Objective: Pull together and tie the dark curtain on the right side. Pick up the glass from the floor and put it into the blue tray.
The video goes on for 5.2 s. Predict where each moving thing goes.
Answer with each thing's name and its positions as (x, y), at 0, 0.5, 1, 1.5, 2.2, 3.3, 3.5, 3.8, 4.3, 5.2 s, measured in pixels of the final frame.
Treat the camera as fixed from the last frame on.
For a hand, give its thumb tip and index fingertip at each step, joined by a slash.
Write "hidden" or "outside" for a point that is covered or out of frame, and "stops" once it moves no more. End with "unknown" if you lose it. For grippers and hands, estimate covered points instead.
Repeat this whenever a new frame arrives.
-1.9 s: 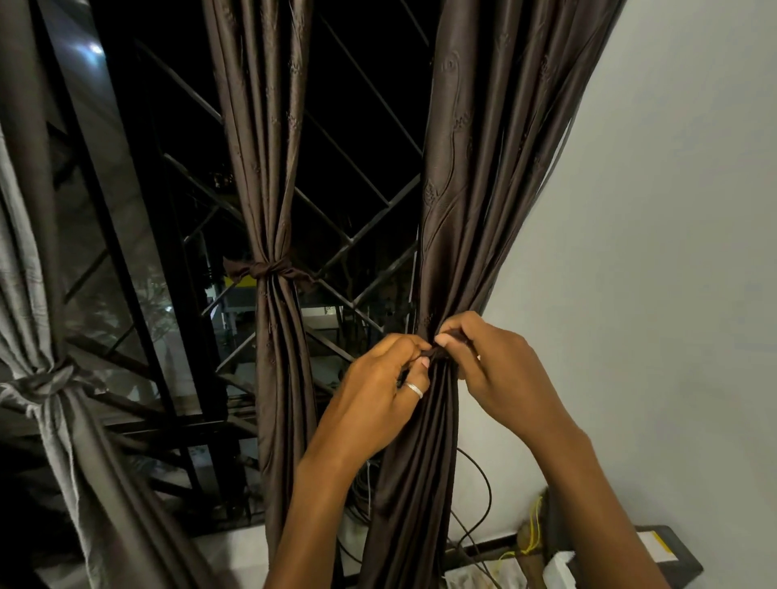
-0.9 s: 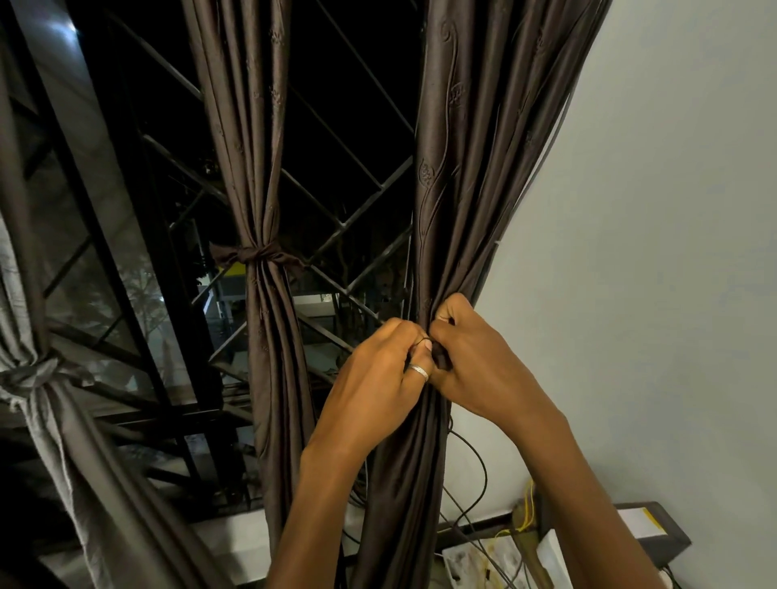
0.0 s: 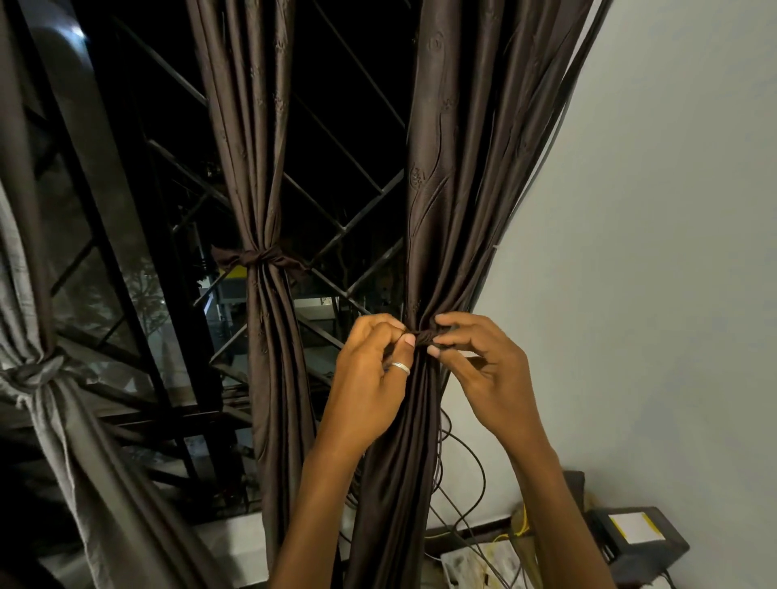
dark brown curtain: (439, 277) (445, 284) (418, 575) stops
dark brown fabric curtain tie: (425, 336) (438, 339) (421, 304) (421, 304) (421, 304) hidden hidden hidden hidden hidden
left hand: (407, 337)/(413, 347) (391, 339)/(389, 352) (386, 348)/(385, 356) (355, 429)/(354, 447) (170, 566)/(183, 583) outside outside outside outside outside
right hand: (439, 348)/(435, 340) (485, 341)/(488, 343) (484, 347)/(490, 340) (406, 422)/(403, 425) (241, 494)/(224, 536) outside outside outside outside outside

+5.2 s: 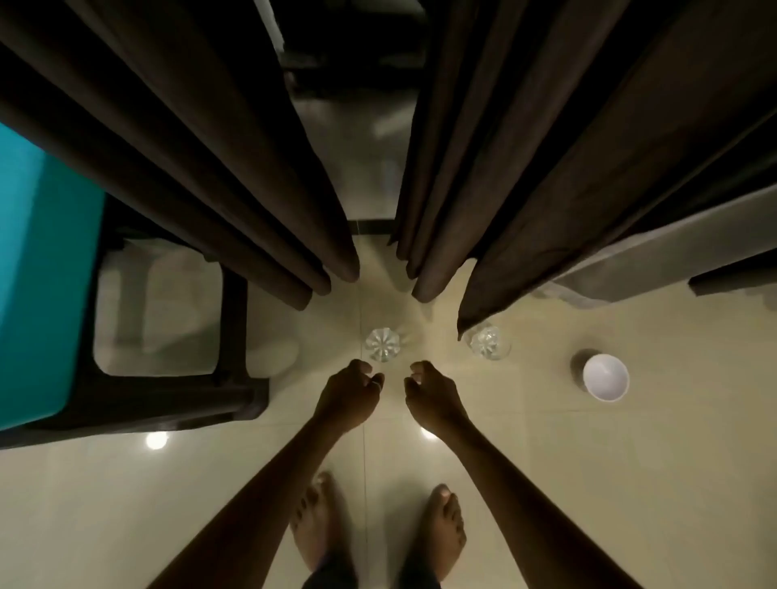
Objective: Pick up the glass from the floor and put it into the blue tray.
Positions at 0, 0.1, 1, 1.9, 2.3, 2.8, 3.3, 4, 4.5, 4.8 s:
small clear glass: (384, 344) (384, 344) (385, 348) (388, 386) (384, 530) hidden hidden hidden hidden hidden
left hand: (381, 373)/(371, 369) (382, 369)/(370, 364) (371, 360)/(375, 350) (340, 415)/(362, 381) unknown
right hand: (409, 380)/(412, 367) (404, 374)/(408, 362) (397, 359)/(397, 347) (428, 423)/(407, 385) unknown

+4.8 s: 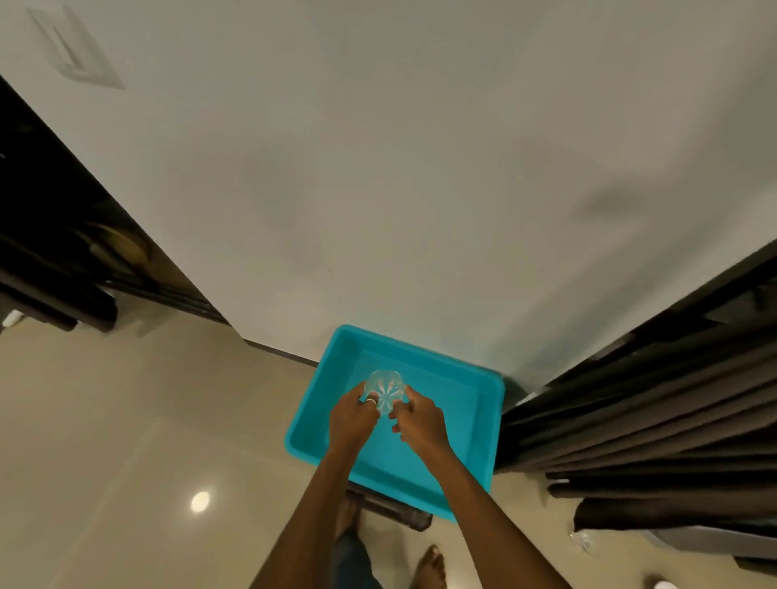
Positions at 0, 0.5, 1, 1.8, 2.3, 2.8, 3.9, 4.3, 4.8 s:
small clear glass: (385, 390) (363, 366) stops
left hand: (371, 396)/(377, 392) (349, 371)/(356, 362) (356, 369)/(363, 362) (360, 387)/(366, 388) (419, 449)/(424, 451) (479, 545)/(488, 545) outside outside outside
right hand: (398, 403)/(400, 385) (369, 378)/(375, 365) (371, 374)/(372, 360) (387, 388)/(390, 386) (450, 457)/(446, 458) (513, 557)/(506, 552) outside outside outside

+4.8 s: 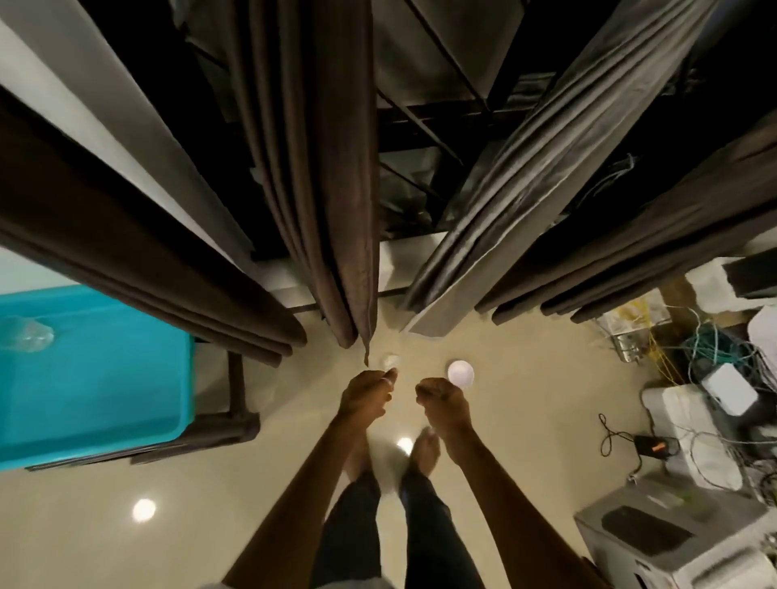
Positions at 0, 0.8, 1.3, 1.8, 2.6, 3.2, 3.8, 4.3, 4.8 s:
small clear glass: (391, 362) (391, 362) (394, 365) (396, 367) (413, 373) (377, 408) (152, 506) (28, 447) outside
left hand: (395, 371)/(395, 385) (387, 355)/(387, 368) (387, 354)/(382, 360) (389, 358)/(386, 364) (407, 382)/(408, 366) (368, 440)/(373, 414) (96, 562)/(121, 532) outside outside
right hand: (419, 395)/(415, 390) (405, 373)/(407, 367) (399, 367)/(400, 362) (401, 365)/(401, 361) (427, 382)/(425, 365) (389, 414)/(390, 393) (152, 536)/(138, 517) (7, 450)/(11, 437) outside

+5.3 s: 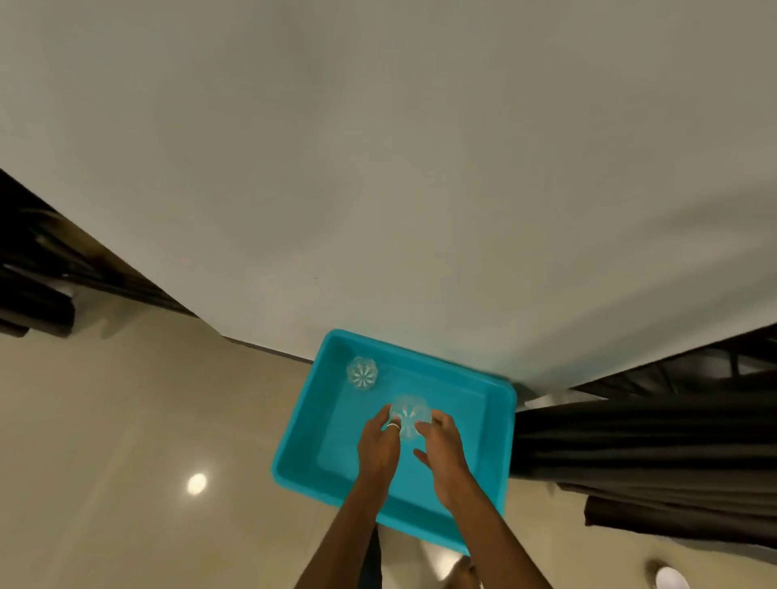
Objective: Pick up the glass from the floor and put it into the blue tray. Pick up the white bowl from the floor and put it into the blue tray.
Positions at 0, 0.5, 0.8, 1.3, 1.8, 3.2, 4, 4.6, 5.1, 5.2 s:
small clear glass: (409, 417) (408, 394) stops
left hand: (393, 423)/(396, 407) (396, 396)/(399, 386) (401, 392)/(395, 382) (391, 405)/(394, 402) (452, 448)/(463, 445) outside outside outside outside outside
right hand: (420, 426)/(423, 414) (411, 405)/(410, 389) (414, 399)/(411, 386) (425, 409)/(432, 399) (478, 454)/(475, 441) outside outside outside outside outside

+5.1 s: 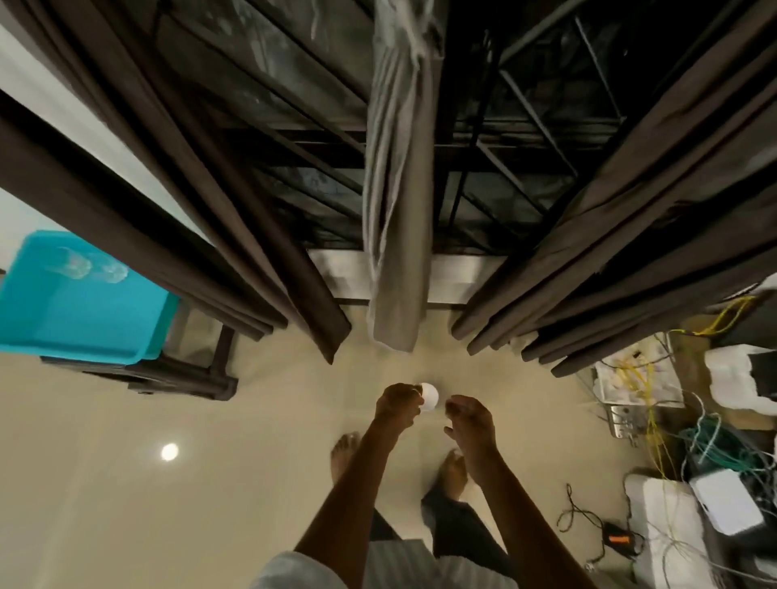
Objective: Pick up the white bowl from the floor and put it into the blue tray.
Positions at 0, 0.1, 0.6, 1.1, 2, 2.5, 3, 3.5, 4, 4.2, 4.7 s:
white bowl: (427, 396) (427, 396) (427, 396) (427, 396) (429, 388) (435, 388) (418, 398) (318, 416) (116, 455) (86, 441) (33, 366)
left hand: (419, 393)/(419, 397) (434, 393)/(433, 398) (435, 389)/(436, 395) (423, 396)/(415, 395) (415, 384)/(419, 380) (417, 388)/(418, 384) (397, 401)/(395, 395) (285, 425)/(292, 419) (69, 471)/(80, 471) (38, 459)/(43, 457) outside/(9, 377)
right hand: (449, 407)/(448, 404) (464, 407)/(461, 405) (455, 397)/(455, 396) (443, 397)/(445, 397) (442, 385)/(442, 383) (452, 382)/(452, 381) (440, 388)/(440, 385) (341, 408)/(339, 404) (129, 448)/(144, 435) (101, 432)/(119, 419) (37, 352)/(54, 349)

